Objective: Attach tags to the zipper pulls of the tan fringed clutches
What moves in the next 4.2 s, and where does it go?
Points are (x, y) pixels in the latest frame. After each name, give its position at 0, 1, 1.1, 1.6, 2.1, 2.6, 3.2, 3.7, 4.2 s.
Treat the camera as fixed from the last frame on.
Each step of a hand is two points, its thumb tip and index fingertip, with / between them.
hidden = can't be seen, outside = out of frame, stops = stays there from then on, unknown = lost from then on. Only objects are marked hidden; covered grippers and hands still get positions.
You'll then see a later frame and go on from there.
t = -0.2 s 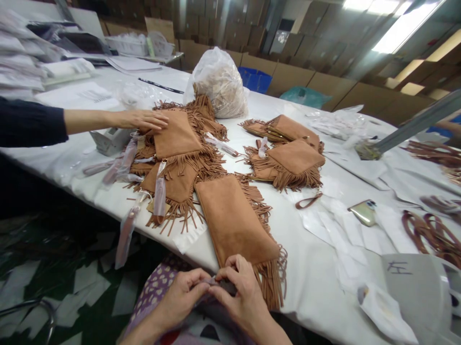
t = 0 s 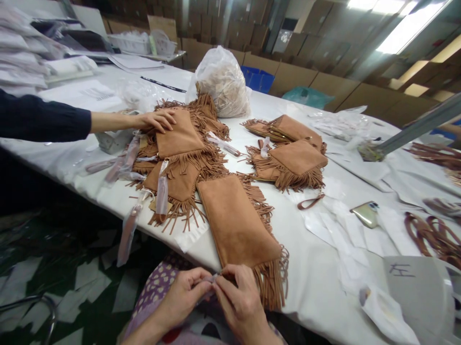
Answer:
left hand: (214, 282)/(215, 289) (215, 283)/(219, 280) (217, 283)/(222, 276) (215, 284)/(212, 264) (210, 283)/(211, 279) (217, 273)/(218, 277) (211, 275)/(208, 252) (212, 275)/(213, 262) (210, 282)/(211, 298)
right hand: (219, 284)/(215, 282) (228, 281)/(223, 276) (225, 281)/(222, 271) (220, 284)/(214, 279) (228, 273)/(221, 262) (226, 277)/(218, 267) (216, 279)/(213, 271) (216, 281)/(216, 287) (216, 275)/(210, 275)

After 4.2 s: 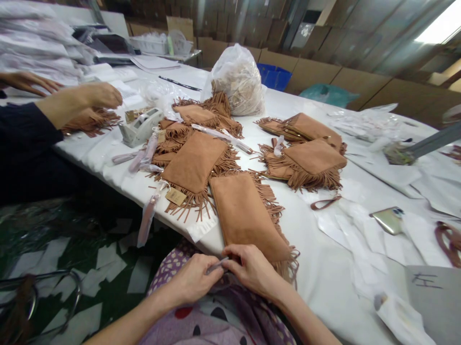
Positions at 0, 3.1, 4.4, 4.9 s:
tan fringed clutch: (249, 217) (246, 224) stops
small white paper tag: (218, 265) (217, 275) (224, 274) (222, 271)
left hand: (222, 268)/(221, 282) (221, 277)/(214, 290) (224, 265)/(217, 286) (223, 260)/(217, 284)

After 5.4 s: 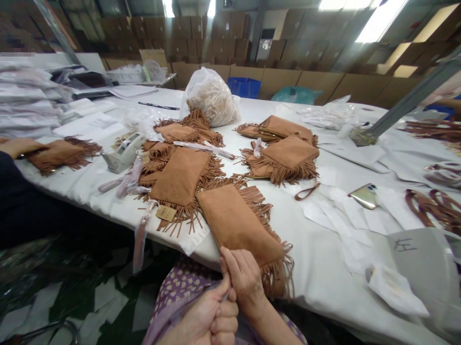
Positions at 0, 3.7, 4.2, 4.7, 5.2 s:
tan fringed clutch: (239, 225) (167, 139) stops
tan fringed clutch: (291, 152) (286, 149) (250, 214) stops
plastic-wrapped wrist strap: hidden (251, 169) (209, 276) (203, 278) (203, 277)
left hand: (221, 274)/(226, 295) (263, 148)/(259, 159) (221, 262)/(218, 271) (217, 254)/(216, 267) (218, 250)/(218, 262)
right hand: (224, 261)/(219, 249) (308, 149)/(314, 146) (266, 241)/(264, 236) (290, 261)/(295, 247) (224, 248)/(224, 257)

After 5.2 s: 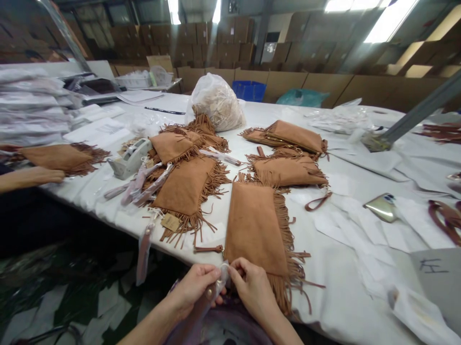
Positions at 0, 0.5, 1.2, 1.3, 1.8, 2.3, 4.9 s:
plastic-wrapped wrist strap: (209, 297) (210, 293) (208, 289) (207, 289) (207, 287) (214, 285) (220, 290)
left hand: (224, 266)/(224, 280) (216, 270)/(218, 285) (208, 268)/(209, 283) (211, 272)/(211, 283) (212, 273)/(210, 285) (214, 286)/(221, 282) (222, 285)/(219, 304)
right hand: (230, 265)/(230, 275) (235, 259)/(234, 267) (215, 272)/(215, 293) (214, 272)/(213, 293) (212, 270)/(212, 287) (217, 268)/(218, 286) unknown

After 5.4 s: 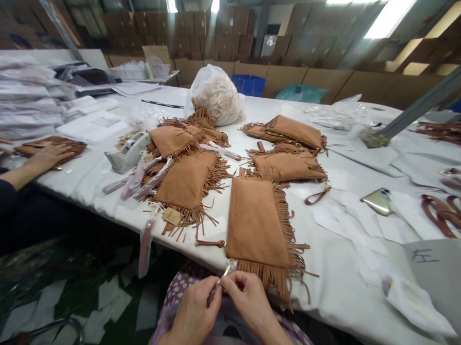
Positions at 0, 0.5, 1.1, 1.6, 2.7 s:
plastic-wrapped wrist strap: (218, 286) (219, 287) (218, 290) (224, 290) (215, 297)
left hand: (219, 285)/(225, 293) (222, 285)/(227, 297) (223, 274)/(222, 288) (225, 283)/(226, 290) (213, 249)/(213, 239)
right hand: (223, 275)/(226, 293) (223, 274)/(225, 286) (232, 274)/(231, 291) (230, 283)/(236, 262) (223, 241)/(219, 242)

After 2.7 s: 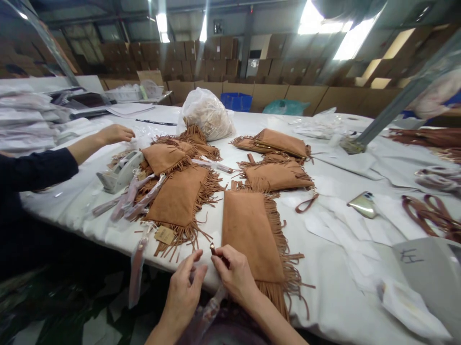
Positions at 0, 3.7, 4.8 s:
tan fringed clutch: (251, 235) (249, 249) (252, 239)
small white paper tag: hidden (368, 237) (255, 251)
left hand: (203, 266)/(203, 255) (241, 271)/(243, 270) (244, 266)/(249, 269)
right hand: (212, 257)/(208, 258) (359, 229)/(362, 237) (251, 252)/(247, 251)

